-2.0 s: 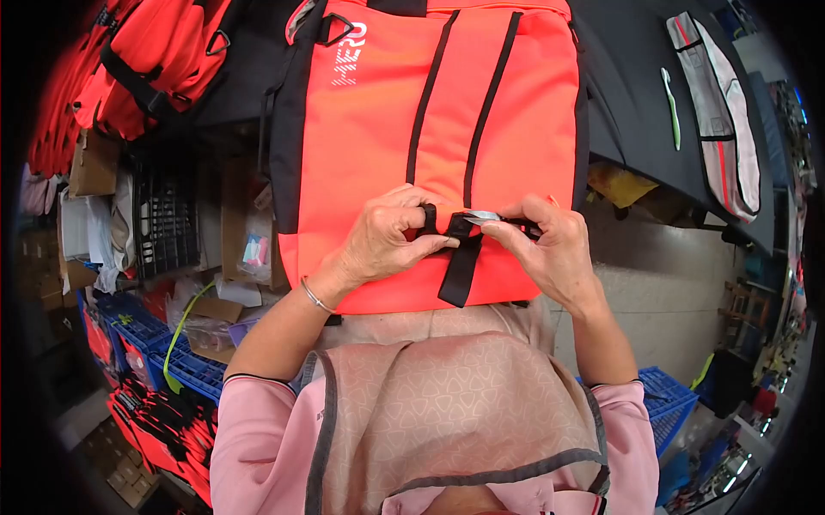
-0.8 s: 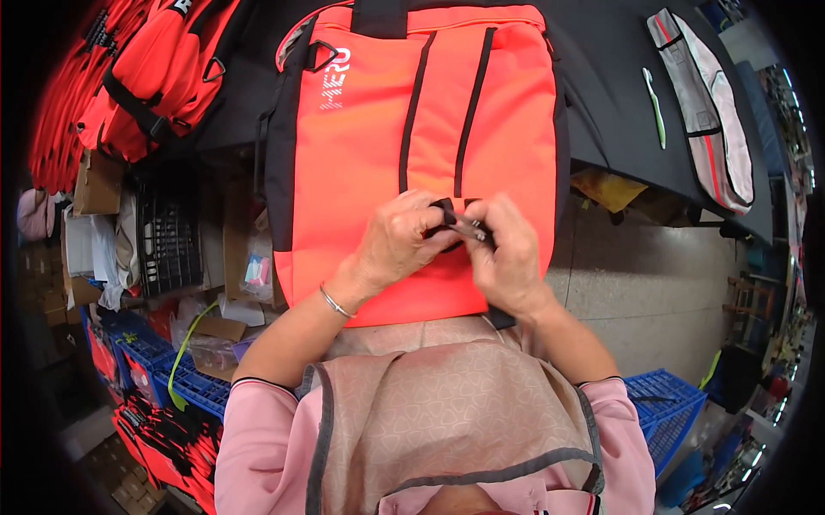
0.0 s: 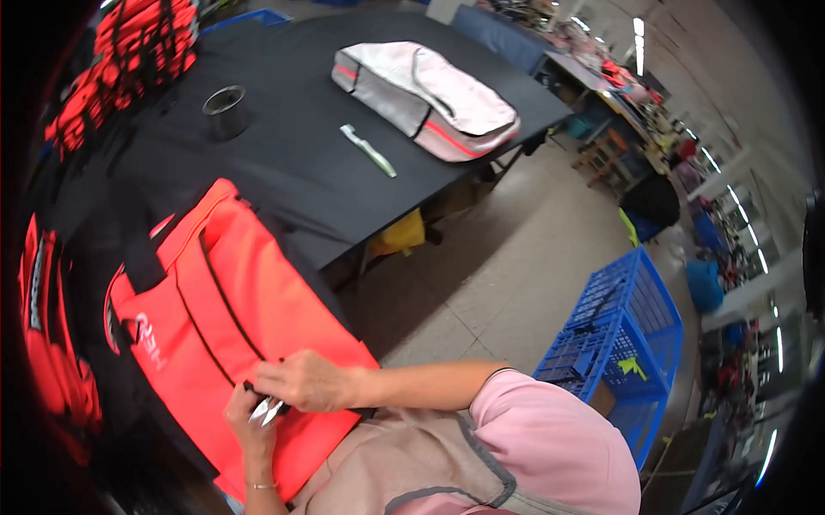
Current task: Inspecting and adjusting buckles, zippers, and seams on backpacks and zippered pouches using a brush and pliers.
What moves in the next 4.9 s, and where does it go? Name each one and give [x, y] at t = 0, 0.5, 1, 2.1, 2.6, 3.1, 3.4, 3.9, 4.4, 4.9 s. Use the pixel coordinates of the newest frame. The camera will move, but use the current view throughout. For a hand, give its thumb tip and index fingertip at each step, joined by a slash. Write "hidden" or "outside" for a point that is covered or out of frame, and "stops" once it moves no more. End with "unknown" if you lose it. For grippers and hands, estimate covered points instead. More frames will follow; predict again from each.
neon orange HERO backpack: [242, 341] [244, 340] [238, 344] [239, 355] [241, 360] [241, 338] [240, 325] [238, 330] [246, 328] [240, 337]
small black thread snips: [269, 407] [265, 372] [313, 400] [324, 367] [331, 379] [326, 341] [286, 387] [272, 392] [253, 345] [327, 278]
left hand: [277, 393]/[266, 393] [281, 389]/[273, 386] [285, 391]/[273, 387] [296, 408]/[292, 399] [298, 415]/[297, 409] [292, 413]/[287, 403] [291, 399]/[279, 393] [258, 394]/[230, 371] [277, 395]/[263, 380] [294, 375]/[276, 362]
right hand: [277, 388]/[266, 380] [271, 374]/[266, 359] [306, 421]/[318, 412] [318, 378]/[322, 362] [327, 385]/[330, 377] [324, 359]/[321, 341] [292, 411]/[278, 375] [287, 396]/[266, 380] [247, 378]/[257, 379] [330, 294]/[323, 269]

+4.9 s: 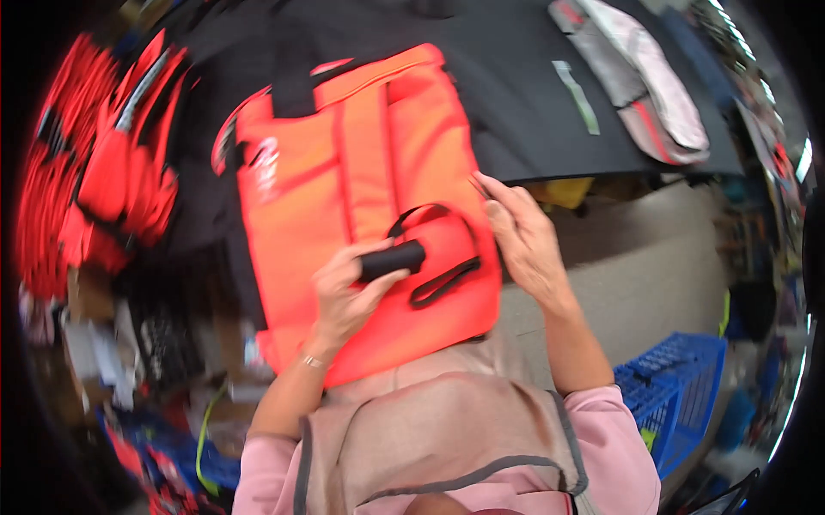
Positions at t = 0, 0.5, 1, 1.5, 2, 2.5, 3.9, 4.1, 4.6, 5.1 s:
neon orange HERO backpack: [361, 212] [350, 227] [350, 221] [340, 223] [347, 214] [343, 210] [326, 221] [330, 227] [340, 232] [350, 226]
small black thread snips: [487, 193] [431, 272] [510, 196] [410, 123] [346, 100] [345, 92] [324, 159] [406, 162] [394, 212] [383, 217]
left hand: [400, 273]/[388, 253] [396, 290]/[398, 272] [427, 362]/[434, 331] [397, 239]/[374, 190] [297, 156]/[284, 119] [301, 158]/[290, 156] [118, 105]/[131, 89] [197, 125]/[228, 115] [367, 247]/[370, 229] [389, 279]/[377, 261]
right hand: [484, 210]/[485, 182] [423, 280]/[437, 266] [517, 190]/[509, 195] [388, 134]/[395, 119] [338, 103]/[347, 99] [335, 92]/[341, 95] [303, 165]/[314, 165] [378, 161]/[377, 161] [365, 222]/[374, 220] [377, 229]/[373, 242]

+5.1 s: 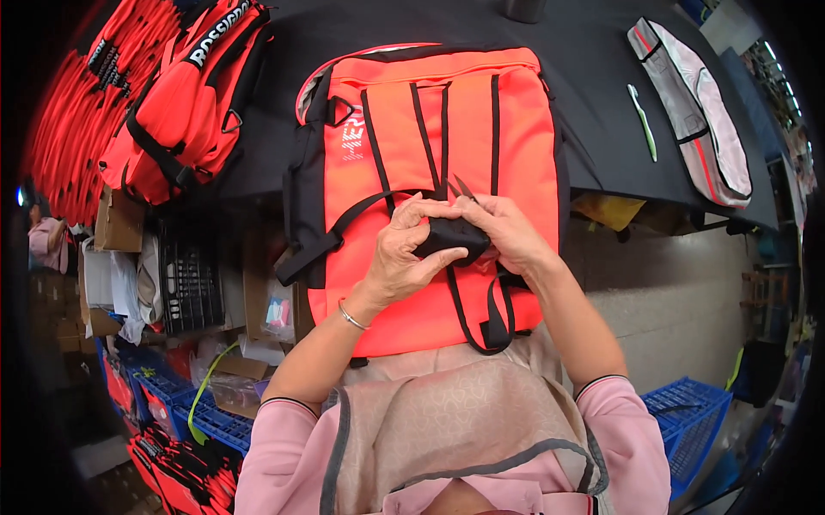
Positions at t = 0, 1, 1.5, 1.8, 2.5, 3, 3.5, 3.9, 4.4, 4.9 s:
small black thread snips: [465, 194] [499, 244] [494, 246] [513, 218] [510, 231] [502, 210] [470, 230] [489, 234] [476, 268] [475, 266]
left hand: [459, 256]/[452, 235] [462, 251]/[462, 233] [462, 255]/[460, 239] [457, 264]/[455, 245] [357, 253]/[371, 243] [456, 286]/[422, 228] [462, 315]/[452, 284] [471, 294]/[452, 267] [472, 292]/[453, 262] unknown
right hand: [459, 204]/[449, 217] [492, 241]/[497, 243] [487, 246]/[494, 244] [515, 220]/[511, 221] [474, 241]/[487, 201] [471, 218]/[482, 190] [455, 233]/[465, 247] [492, 241]/[496, 219] [482, 279]/[491, 260] [480, 277]/[489, 257]

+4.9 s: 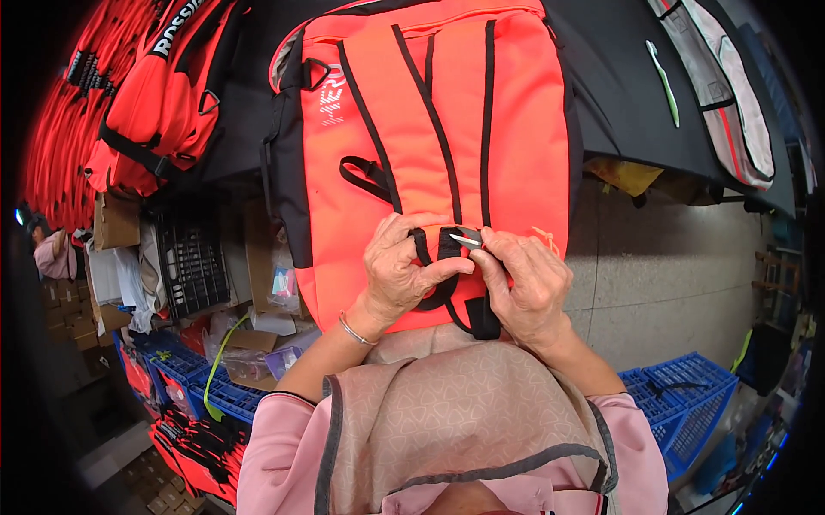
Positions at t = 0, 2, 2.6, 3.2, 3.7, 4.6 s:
small black thread snips: [473, 242] [470, 236] [485, 247] [513, 238] [457, 274] [472, 265]
right hand: [480, 254]/[489, 232] [476, 246]/[487, 228] [471, 254]/[475, 218] [486, 235]/[491, 231] [471, 261]/[462, 245] [455, 284]/[467, 243]

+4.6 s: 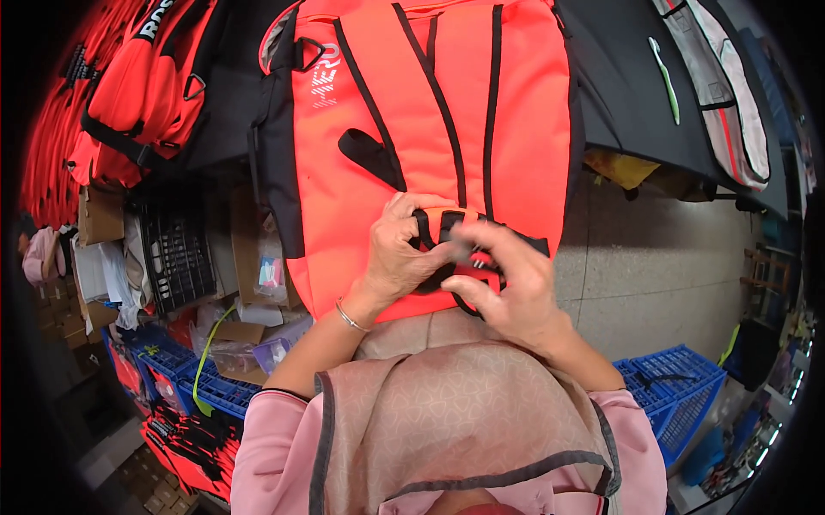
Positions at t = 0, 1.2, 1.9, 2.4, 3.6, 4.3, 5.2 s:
small black thread snips: [474, 257] [476, 217] [474, 213] [496, 201] [472, 204] [438, 232] [549, 218]
left hand: [465, 251]/[459, 221] [473, 250]/[460, 225] [472, 251]/[453, 234] [471, 261]/[456, 231] [468, 258]/[457, 228] [464, 256]/[460, 218] [456, 230]/[457, 223]
right hand: [456, 278]/[469, 235] [496, 229]/[492, 205] [495, 218]/[497, 211] [494, 215]/[497, 197] [490, 213]/[487, 193] [465, 232]/[449, 209] [506, 223]/[531, 184]

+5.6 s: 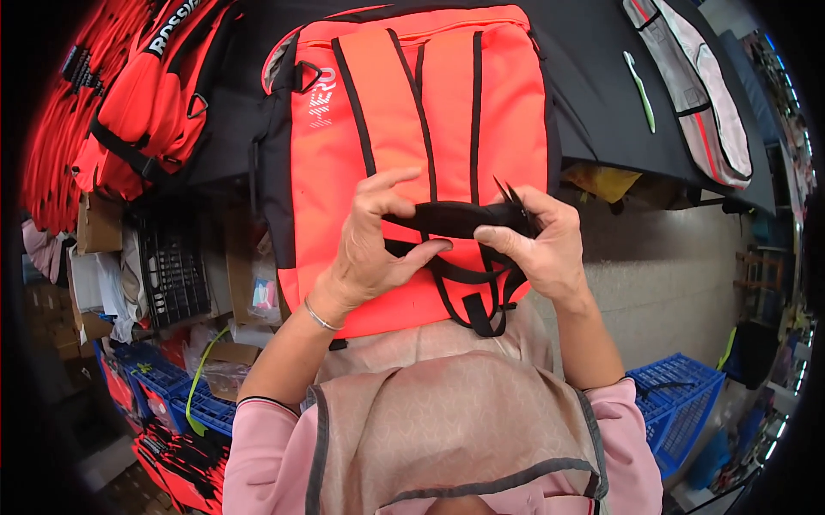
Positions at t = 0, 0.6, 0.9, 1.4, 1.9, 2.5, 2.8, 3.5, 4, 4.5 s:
neon orange HERO backpack: [410, 167] [411, 164] [412, 156] [398, 155] [390, 160] [376, 157] [367, 178] [372, 180] [363, 178] [414, 164]
small black thread snips: [516, 206] [465, 170] [524, 169] [446, 111] [369, 194] [391, 157] [393, 145] [391, 142] [388, 149] [369, 153]
left hand: [447, 237]/[416, 205] [440, 244]/[436, 220] [356, 303]/[345, 287] [339, 292]/[374, 274] [293, 159]/[259, 139] [305, 212]/[278, 191] [332, 270]/[331, 241] [340, 268]/[310, 239] [330, 260]/[272, 224] [311, 236]/[308, 231]
right hand: [481, 232]/[487, 215] [442, 182]/[442, 192] [498, 169]/[495, 182] [416, 116]/[417, 125] [358, 188]/[361, 183] [364, 159]/[371, 168] [368, 151]/[375, 158] [368, 151]/[374, 158] [366, 153]/[373, 162] [353, 161]/[357, 171]

